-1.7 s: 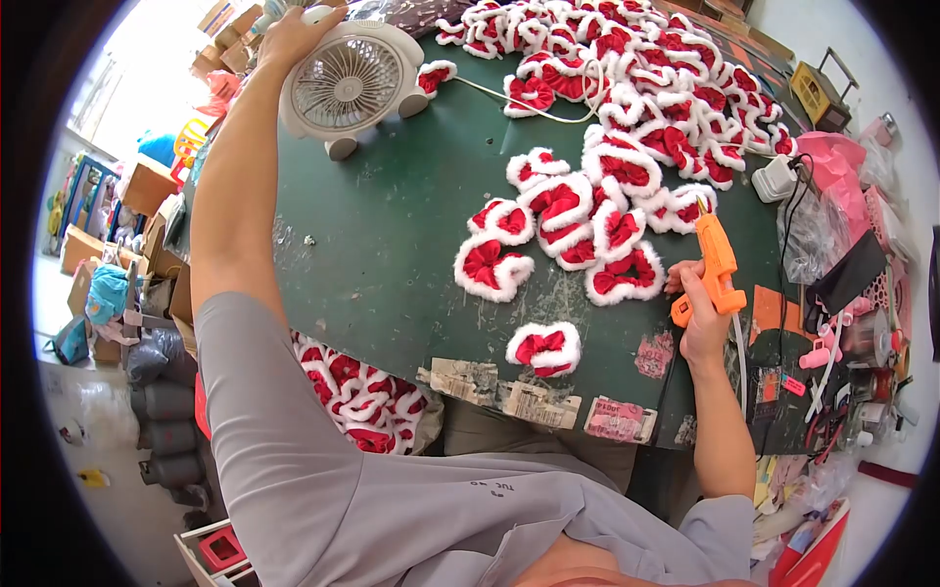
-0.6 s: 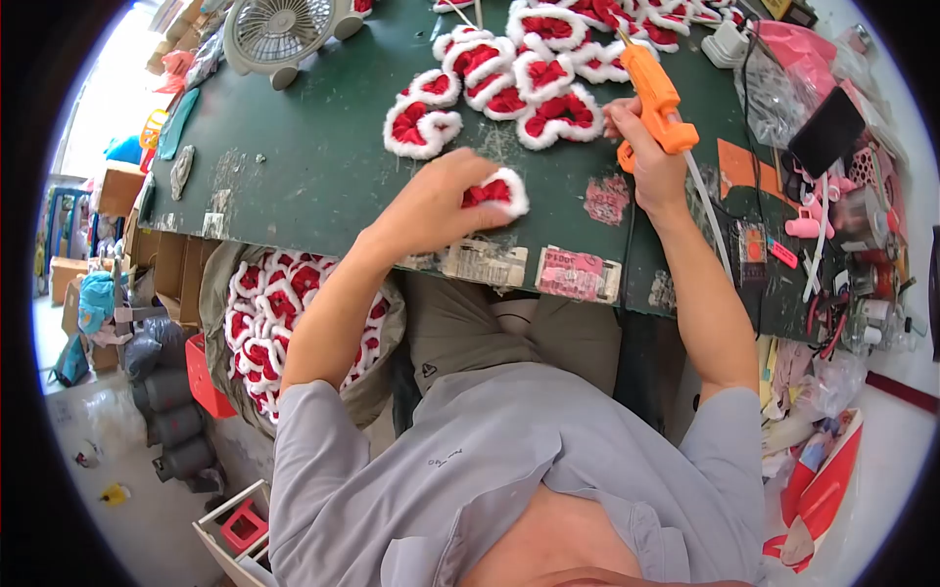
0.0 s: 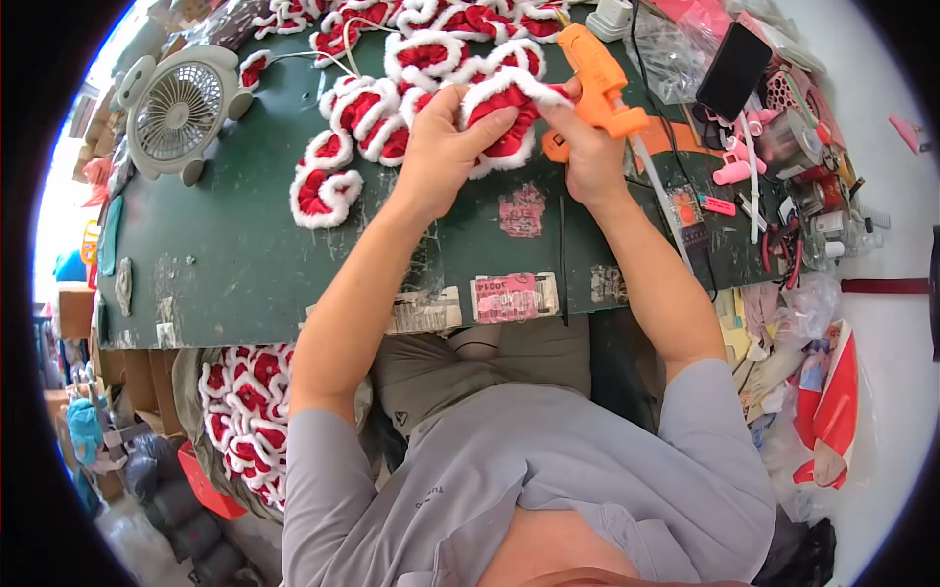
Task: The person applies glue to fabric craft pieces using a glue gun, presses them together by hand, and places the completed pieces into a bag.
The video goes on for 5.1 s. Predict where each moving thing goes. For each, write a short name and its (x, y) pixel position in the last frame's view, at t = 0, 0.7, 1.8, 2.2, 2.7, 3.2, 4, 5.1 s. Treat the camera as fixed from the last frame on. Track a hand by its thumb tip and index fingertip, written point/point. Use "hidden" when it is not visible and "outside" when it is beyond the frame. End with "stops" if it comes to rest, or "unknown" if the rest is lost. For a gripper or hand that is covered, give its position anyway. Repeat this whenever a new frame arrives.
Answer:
orange hot glue gun: (596, 79) (572, 74) (535, 94) (555, 79) (546, 82) (555, 85) (570, 77) (550, 86)
red scrunchie with white fur trim: (504, 117) (482, 122) (478, 154) (479, 149) (496, 172) (491, 141) (489, 138) (495, 169)
left hand: (511, 107)/(501, 102) (468, 123)/(456, 82) (470, 122)/(473, 107) (486, 146)/(475, 95) (513, 170)/(486, 85) (502, 149)/(452, 68) (461, 125)/(462, 89) (498, 156)/(509, 129)
right hand: (548, 105)/(558, 93) (527, 111)/(545, 93) (497, 139)/(521, 123) (514, 122)/(535, 104) (504, 124)/(522, 113) (513, 107)/(531, 115) (527, 114)/(544, 103) (516, 122)/(527, 112)

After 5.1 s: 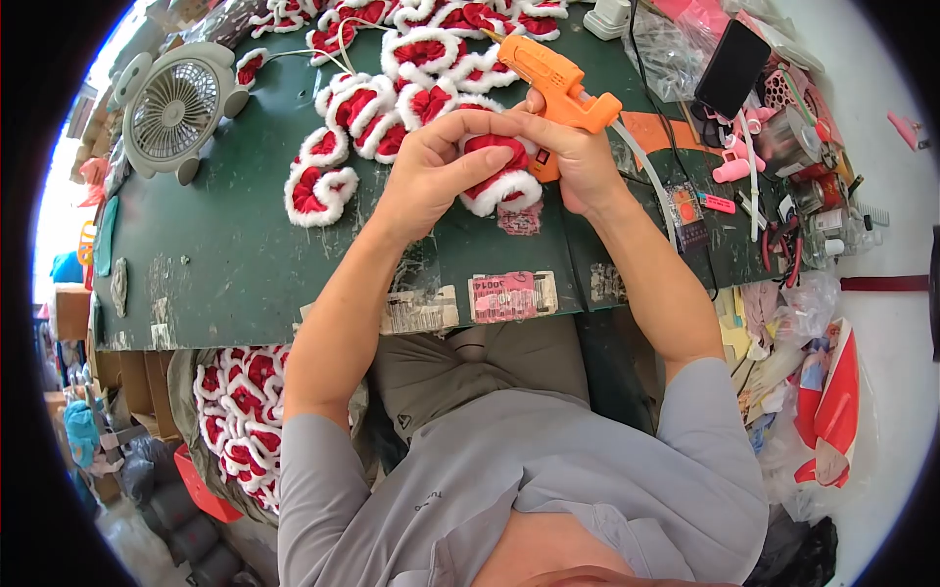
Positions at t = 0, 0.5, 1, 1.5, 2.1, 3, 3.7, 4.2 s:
orange hot glue gun: (554, 82) (548, 102) (531, 116) stops
red scrunchie with white fur trim: (496, 167) (449, 134) (435, 133) (431, 134) stops
left hand: (501, 153)/(512, 126) (448, 123)/(449, 82) (436, 121)/(437, 80) (427, 119)/(430, 79) (418, 116)/(422, 76) (417, 116)/(424, 77) (414, 109)/(427, 79) (414, 108)/(427, 79)
right hand: (519, 118)/(530, 109) (543, 134)/(517, 109) (516, 150)/(498, 119) stops

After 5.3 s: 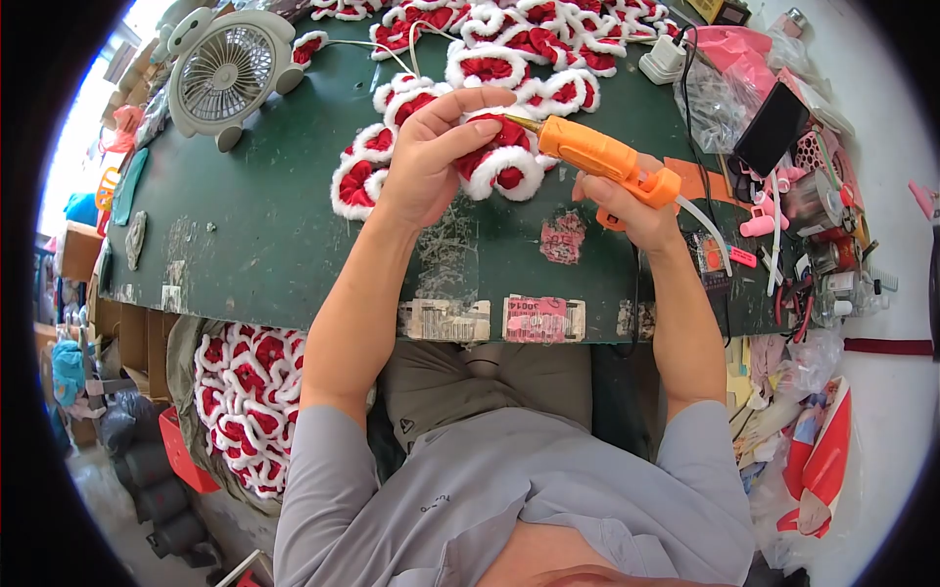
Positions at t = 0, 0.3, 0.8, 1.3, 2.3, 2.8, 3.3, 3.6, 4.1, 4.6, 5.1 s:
orange hot glue gun: (601, 154) (598, 153) (600, 152) (600, 153) (599, 152) (595, 154) (603, 152) (608, 150) (600, 154) (594, 156) (618, 131)
red scrunchie with white fur trim: (499, 151) (497, 151) (495, 149) (497, 150) (495, 153) (498, 159) (494, 154) (491, 153) (492, 152) (491, 153) (544, 174)
left hand: (490, 124)/(506, 96) (490, 123)/(508, 98) (484, 121)/(501, 93) (486, 121)/(504, 93) (490, 125)/(505, 96) (493, 133)/(512, 106) (484, 128)/(504, 100) (481, 126)/(501, 97) (485, 126)/(502, 97) (482, 125)/(501, 96) (522, 143)/(545, 115)

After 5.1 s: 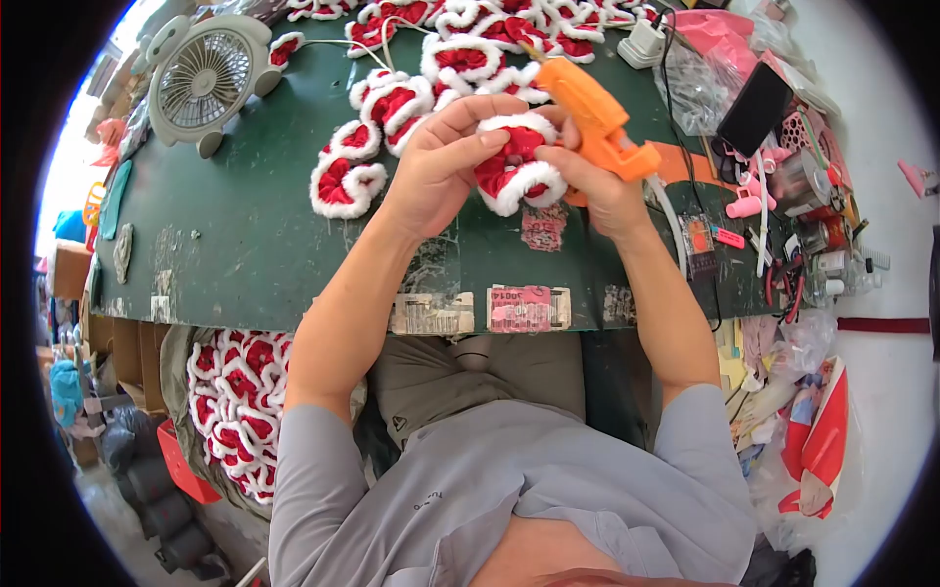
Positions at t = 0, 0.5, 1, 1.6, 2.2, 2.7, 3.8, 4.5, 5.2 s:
orange hot glue gun: (593, 114) (616, 106) (615, 104) (589, 111) (586, 119) (594, 120) (579, 124) (611, 101) (597, 108)
red scrunchie with white fur trim: (519, 161) (527, 161) (531, 172) (524, 172) (511, 172) (527, 191) hidden hidden hidden
red scrunchie with white fur trim: (345, 186) (345, 186) (345, 186) (345, 186) (345, 186) (345, 186) (345, 186) (525, 128) (528, 142)
left hand: (494, 130)/(517, 102) (511, 139)/(515, 104) (512, 170)/(522, 105) (529, 163)/(531, 115) (523, 160)/(515, 113) (524, 177)/(512, 132) (254, 229)/(241, 217) (530, 124)/(506, 116) (532, 122)/(529, 99)
right hand: (549, 156)/(572, 150) (569, 147)/(595, 141) (570, 143)/(594, 135) (549, 155)/(570, 144) (544, 160)/(564, 144) (552, 157)/(568, 146) (541, 158)/(556, 161) (562, 125)/(583, 122) (551, 137)/(573, 127)

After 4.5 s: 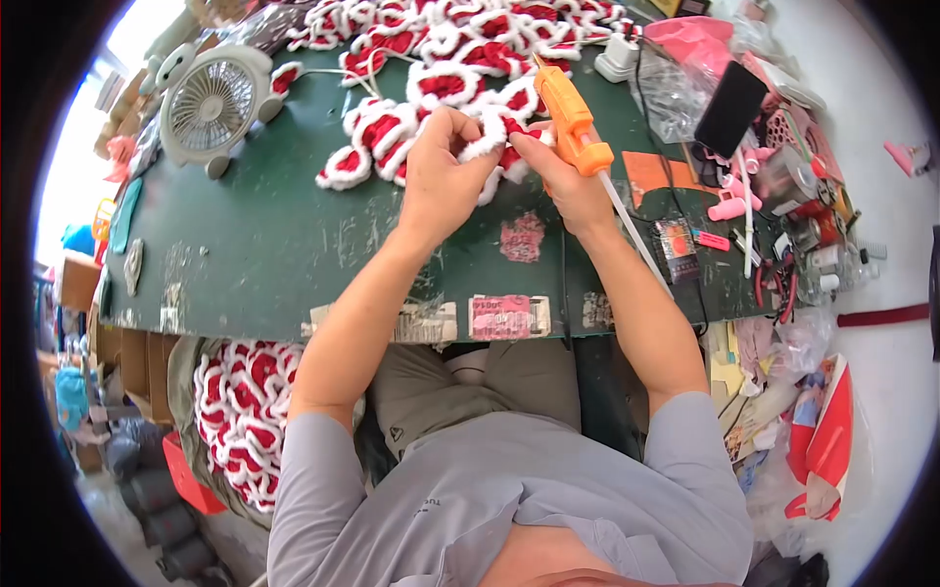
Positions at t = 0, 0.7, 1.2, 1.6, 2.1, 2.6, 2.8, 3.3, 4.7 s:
orange hot glue gun: (568, 116) (557, 125) (551, 127) (562, 119) (564, 120) (559, 123) (558, 132) (535, 159) (538, 156)
red scrunchie with white fur trim: (496, 150) (501, 163) (498, 179) (503, 183) (500, 185) (496, 183) (475, 172) (459, 169) hidden
left hand: (493, 145)/(471, 140) (493, 144)/(492, 122) (499, 156)/(498, 124) (487, 165)/(502, 164) (490, 169)/(500, 141) (485, 173)/(496, 141) (471, 165)/(480, 135) (449, 155)/(458, 123) unknown
right hand: (522, 144)/(543, 139) (514, 156)/(535, 144) (515, 163)/(535, 149) (521, 165)/(541, 143) (520, 165)/(539, 146) (518, 166)/(538, 153) (528, 167)/(542, 165) (519, 190)/(518, 168) (522, 182)/(513, 156)

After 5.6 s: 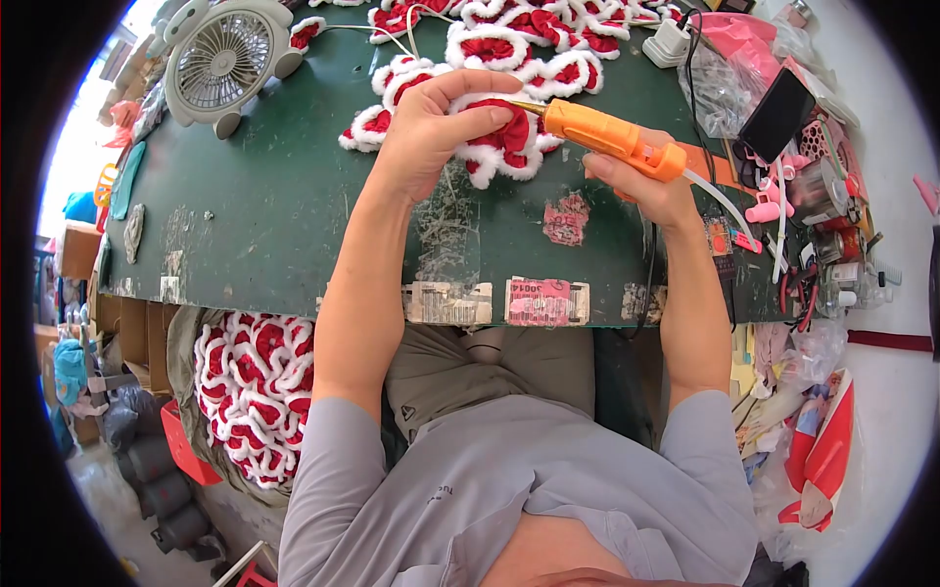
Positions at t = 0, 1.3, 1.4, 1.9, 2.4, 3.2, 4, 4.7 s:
orange hot glue gun: (607, 135) (601, 138) (602, 138) (615, 137) (605, 138) (604, 133) (638, 109) (663, 97)
red scrunchie with white fur trim: (501, 138) (496, 143) (497, 143) (494, 140) (494, 144) (494, 143) (528, 140) (570, 152)
left hand: (505, 116)/(513, 87) (494, 118)/(514, 93) (493, 118)/(515, 93) (481, 114)/(506, 89) (486, 116)/(512, 92) (486, 116)/(512, 90) (520, 116)/(539, 71) (551, 141)/(545, 74)
right hand: (589, 164)/(579, 138) (584, 168)/(575, 137) (586, 168)/(574, 137) (597, 165)/(583, 138) (587, 167)/(576, 137) (590, 159)/(575, 136) (595, 146)/(615, 148) (615, 136)/(638, 124)

